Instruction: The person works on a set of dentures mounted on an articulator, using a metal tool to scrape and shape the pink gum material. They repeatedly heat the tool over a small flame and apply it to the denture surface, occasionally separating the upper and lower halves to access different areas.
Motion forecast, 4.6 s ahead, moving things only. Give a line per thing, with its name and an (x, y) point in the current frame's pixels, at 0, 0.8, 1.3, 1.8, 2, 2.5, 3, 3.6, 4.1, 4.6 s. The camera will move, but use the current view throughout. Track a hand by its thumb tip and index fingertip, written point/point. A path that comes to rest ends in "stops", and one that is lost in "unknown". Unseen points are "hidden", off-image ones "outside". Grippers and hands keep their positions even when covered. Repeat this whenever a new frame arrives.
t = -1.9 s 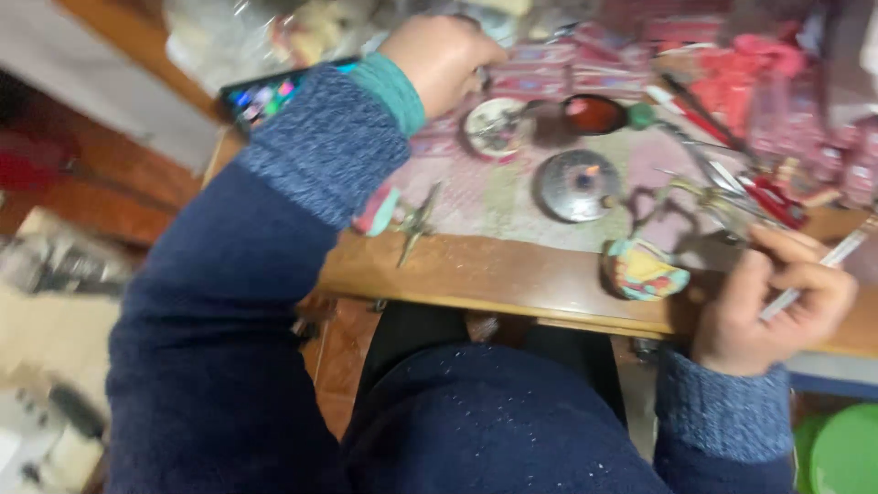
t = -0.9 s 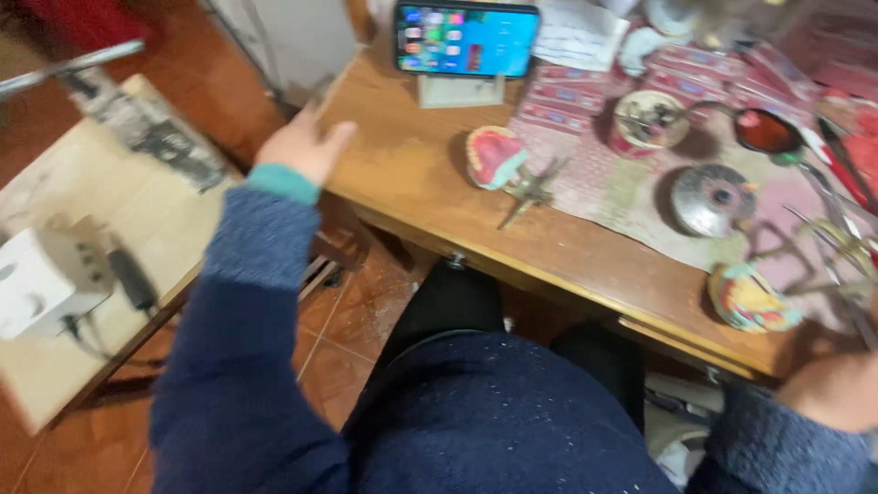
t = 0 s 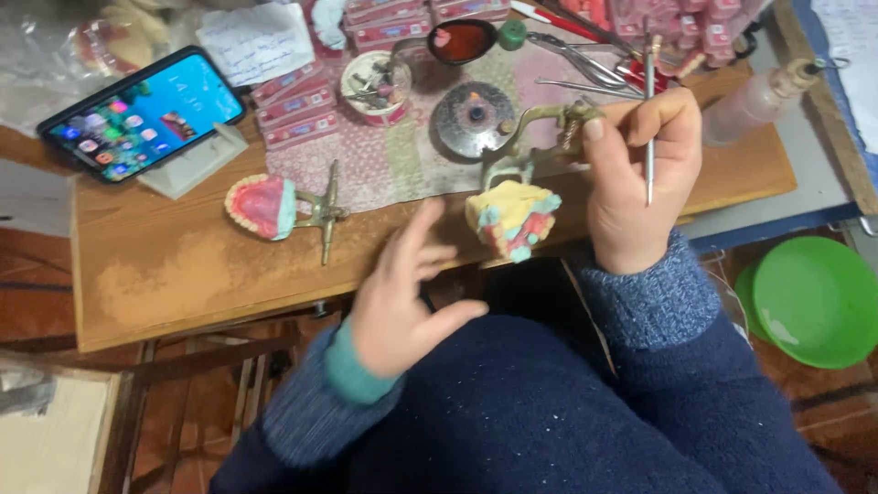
metal wax spatula: (650, 123) (593, 112) (589, 112) (588, 115) (589, 117) (594, 117) stops
brass articulator with lower denture on yellow cast: (524, 181) (412, 127) (444, 133) (428, 130) (429, 130) (424, 125) (426, 127) (426, 132) stops
left hand: (478, 311)/(426, 202) (451, 203)/(383, 128) (465, 200)/(407, 129) (459, 210)/(401, 126) (458, 209)/(401, 127) (458, 205)/(390, 126) (454, 210)/(393, 135) (447, 223)/(389, 145) stops
right hand: (594, 119)/(633, 143) (591, 100)/(571, 96) (602, 98)/(579, 101) (601, 102)/(581, 103) (601, 103)/(582, 104) (607, 102)/(587, 104) (603, 102)/(579, 104) (605, 111)/(580, 118) stops

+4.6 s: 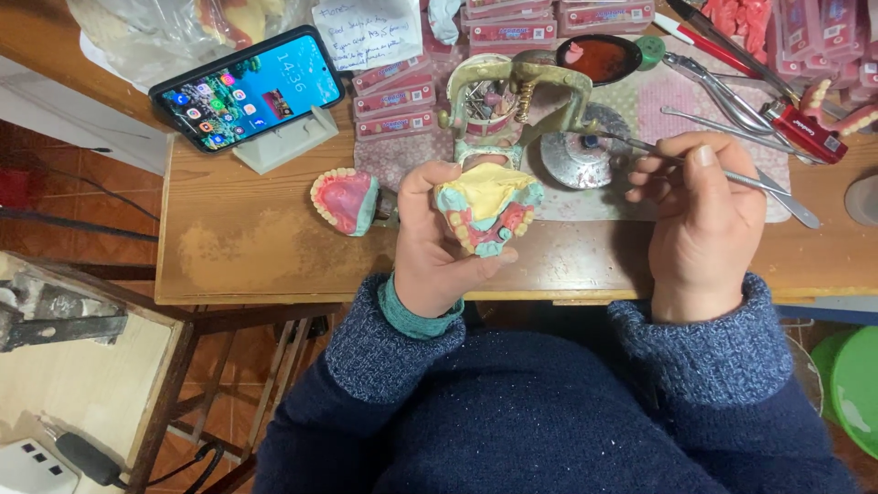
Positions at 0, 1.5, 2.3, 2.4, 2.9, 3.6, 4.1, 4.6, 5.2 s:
left hand: (509, 262)/(456, 175) (520, 254)/(472, 169) (518, 247)/(467, 163) (517, 246)/(466, 162) (517, 246)/(462, 161) (510, 241)/(457, 160) stops

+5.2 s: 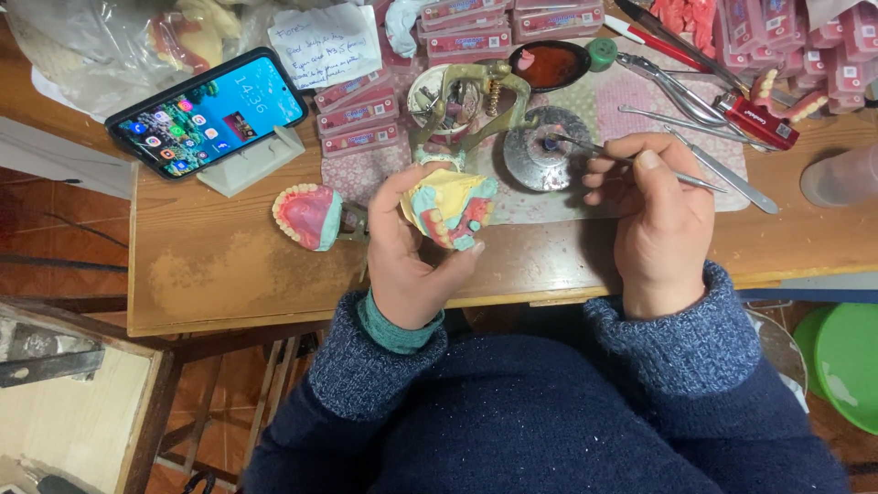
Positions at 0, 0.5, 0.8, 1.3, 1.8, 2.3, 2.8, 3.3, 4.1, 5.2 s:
metal wax spatula: (641, 163) (645, 198) (563, 240) (560, 242) (559, 242) (559, 241) (561, 242) (560, 236) (568, 240) (651, 90)
right hand: (650, 153)/(622, 148) (649, 179)/(619, 183) (576, 251)/(547, 235) (571, 250)/(542, 237) (569, 253)/(544, 238) (568, 254)/(542, 239) (571, 248)/(544, 235) (567, 246)/(544, 229) (574, 243)/(549, 231) (658, 78)/(637, 76)

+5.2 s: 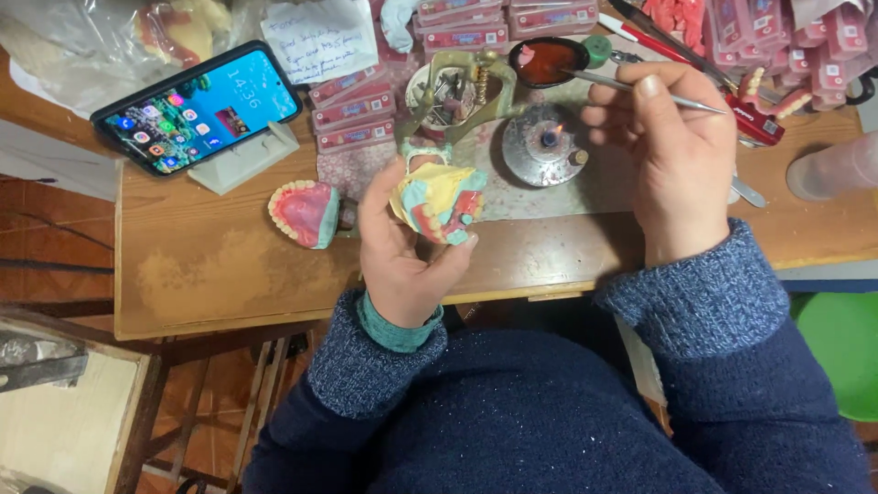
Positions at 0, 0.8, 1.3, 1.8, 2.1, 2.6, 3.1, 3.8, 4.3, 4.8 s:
metal wax spatula: (642, 91) (566, 225) (565, 230) (567, 237) (591, 222) (640, 97) (589, 210) (580, 217) (568, 220) (560, 225)
right hand: (649, 79)/(628, 77) (582, 229)/(564, 225) (579, 235)/(560, 229) (579, 246)/(565, 239) (596, 242)/(582, 233) (655, 95)/(635, 91) (624, 213)/(597, 208) (592, 227)/(576, 221) (586, 229)/(568, 218) (570, 238)/(560, 226)

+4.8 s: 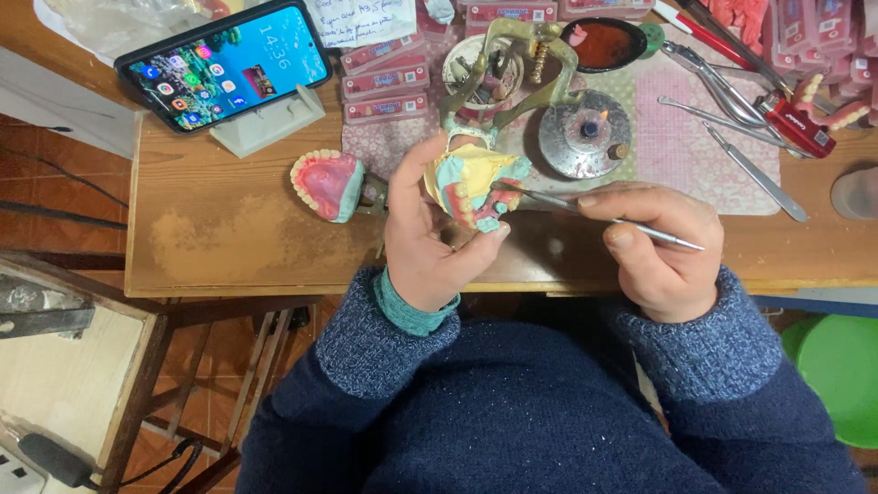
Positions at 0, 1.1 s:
metal wax spatula: (601, 215) (677, 170)
right hand: (612, 229)/(599, 217) (708, 184)/(664, 177)

